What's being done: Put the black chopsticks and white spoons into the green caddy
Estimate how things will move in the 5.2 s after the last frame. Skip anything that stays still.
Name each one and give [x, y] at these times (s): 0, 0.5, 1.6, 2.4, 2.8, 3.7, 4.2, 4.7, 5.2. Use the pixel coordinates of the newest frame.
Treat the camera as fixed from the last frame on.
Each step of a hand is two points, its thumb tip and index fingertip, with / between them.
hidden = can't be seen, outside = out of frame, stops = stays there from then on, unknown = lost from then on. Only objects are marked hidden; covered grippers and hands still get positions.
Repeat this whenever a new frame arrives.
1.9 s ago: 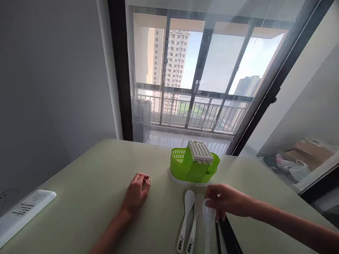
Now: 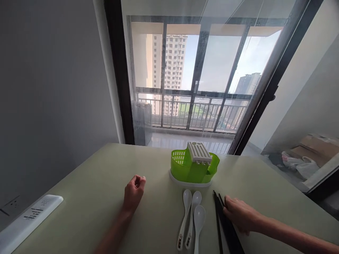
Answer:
pair of black chopsticks: [231, 224] [242, 236] [251, 232] [157, 183] [160, 183] [162, 187] [165, 187] [167, 184] [184, 140]
left hand: [146, 177]/[140, 185] [148, 177]/[143, 185] [151, 179]/[146, 187] [162, 187]/[166, 186] [166, 195]/[169, 192] [168, 204]/[170, 200] [168, 205]/[168, 203] [168, 201]/[169, 197] [158, 183]/[159, 180]
right hand: [225, 208]/[227, 212] [226, 205]/[229, 212] [226, 189]/[227, 195] [165, 172]/[166, 174] [167, 172]/[169, 176] [169, 167]/[171, 173] [172, 169]/[172, 174] [174, 161]/[178, 167] [191, 117]/[196, 123]

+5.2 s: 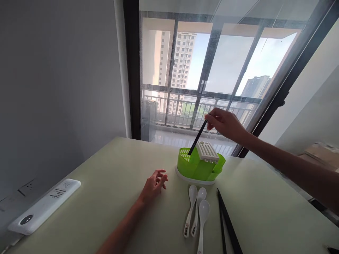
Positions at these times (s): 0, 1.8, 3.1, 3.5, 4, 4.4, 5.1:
pair of black chopsticks: [199, 135] [196, 145] stops
pair of black chopsticks: [229, 222] hidden [242, 216] [213, 181] [207, 187] [207, 176] [220, 228]
left hand: [167, 175]/[166, 173] [171, 177]/[171, 182] [172, 177]/[172, 182] [173, 178]/[173, 182] [195, 232]/[184, 220] [193, 220]/[179, 223] [187, 201]/[178, 213]

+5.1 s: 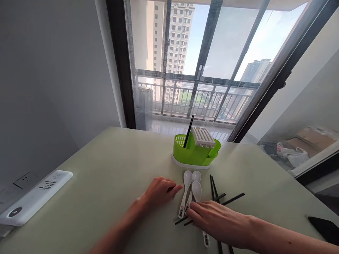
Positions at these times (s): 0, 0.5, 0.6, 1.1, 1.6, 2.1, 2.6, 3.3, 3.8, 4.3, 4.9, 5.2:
pair of black chopsticks: [212, 209] [203, 209] [203, 209] [202, 160] [178, 154] [174, 166] [174, 165] [174, 162] [187, 120] [185, 127] [184, 133] [184, 133]
left hand: [181, 187]/[172, 198] [180, 187]/[172, 197] [180, 187]/[172, 197] [179, 184]/[173, 197] [170, 172]/[170, 161] [175, 177]/[177, 179] [174, 178]/[176, 180] [174, 177]/[175, 182] [174, 177]/[176, 175] [174, 176]/[175, 178] stops
right hand: [200, 220]/[194, 224] [192, 221]/[191, 226] [193, 220]/[191, 225] [195, 164]/[190, 171] [176, 126]/[183, 149] [166, 143]/[173, 161] [165, 148]/[172, 164] [176, 149]/[177, 151] [213, 94]/[211, 103] [194, 105]/[194, 111] [193, 108]/[194, 111] [193, 148]/[197, 151]

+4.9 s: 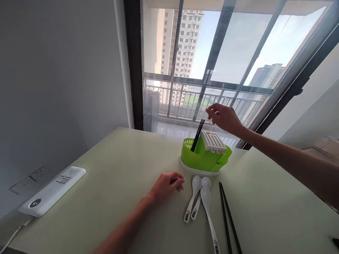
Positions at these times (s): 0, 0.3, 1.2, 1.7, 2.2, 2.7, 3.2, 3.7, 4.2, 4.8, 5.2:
large white spoon: [209, 216] [209, 216] [209, 216] [209, 216] [209, 216] [209, 216] [209, 216] [209, 216] [209, 216] [215, 227] [216, 216]
pair of black chopsticks: [228, 217] [228, 217] [240, 216] [203, 161] [186, 161] [201, 132] [198, 134] [191, 136] stops
left hand: [184, 180]/[184, 182] [184, 180]/[184, 183] [184, 178]/[184, 184] [183, 174]/[185, 178] [183, 177]/[186, 179] [178, 170]/[180, 171] [175, 166]/[179, 173] [176, 168]/[179, 174] [178, 169]/[180, 177] stops
right hand: [206, 111]/[206, 115] [207, 151]/[209, 155] [222, 190]/[224, 193] [200, 146]/[207, 157] [184, 160]/[186, 166] [213, 112]/[212, 121] [199, 119]/[201, 126] [194, 137]/[194, 137] [211, 194]/[197, 192] [216, 213]/[214, 215] [206, 212]/[205, 217]

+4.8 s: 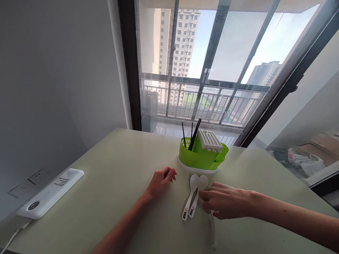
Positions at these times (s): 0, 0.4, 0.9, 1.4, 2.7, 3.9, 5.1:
large white spoon: [212, 224] [211, 214] [201, 146] [194, 147] [197, 150] stops
small white spoon: [190, 195] [190, 195] [190, 195] [190, 195] [190, 195] [188, 202] [190, 136]
left hand: [175, 169]/[177, 177] [175, 168]/[178, 177] [175, 169]/[178, 177] [176, 169]/[178, 178] [176, 170]/[178, 178] [172, 165]/[174, 174] [169, 162]/[171, 171]
right hand: [213, 211]/[212, 213] [202, 209]/[201, 214] [217, 149]/[207, 149] [197, 152]/[199, 154] [197, 181]/[192, 184] [179, 186]/[175, 186] [188, 127]/[184, 127]

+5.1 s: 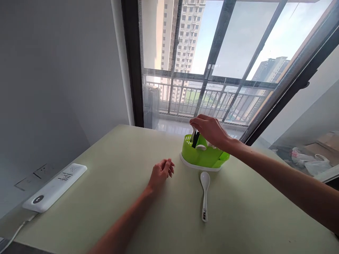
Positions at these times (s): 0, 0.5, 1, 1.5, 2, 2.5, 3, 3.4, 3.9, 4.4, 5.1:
green utensil caddy: [204, 154] [204, 154] [204, 154] [204, 154] [204, 154] [204, 154] [204, 154] [204, 154] [197, 155] [208, 154] [245, 153]
small white spoon: [194, 133] [192, 141] [193, 144] stops
small white spoon: [205, 195] [205, 195] [205, 195] [208, 198] [204, 192] [207, 132] [196, 132] [187, 139] stops
right hand: [192, 123]/[188, 123] [190, 139]/[188, 140] [194, 145]/[194, 147] [215, 186]/[205, 187] [203, 194]/[203, 197] [214, 132]/[207, 133] [198, 131]/[201, 137] [190, 141]/[191, 141] [183, 130]/[193, 136] [204, 127]/[207, 133] [242, 129]/[244, 132]

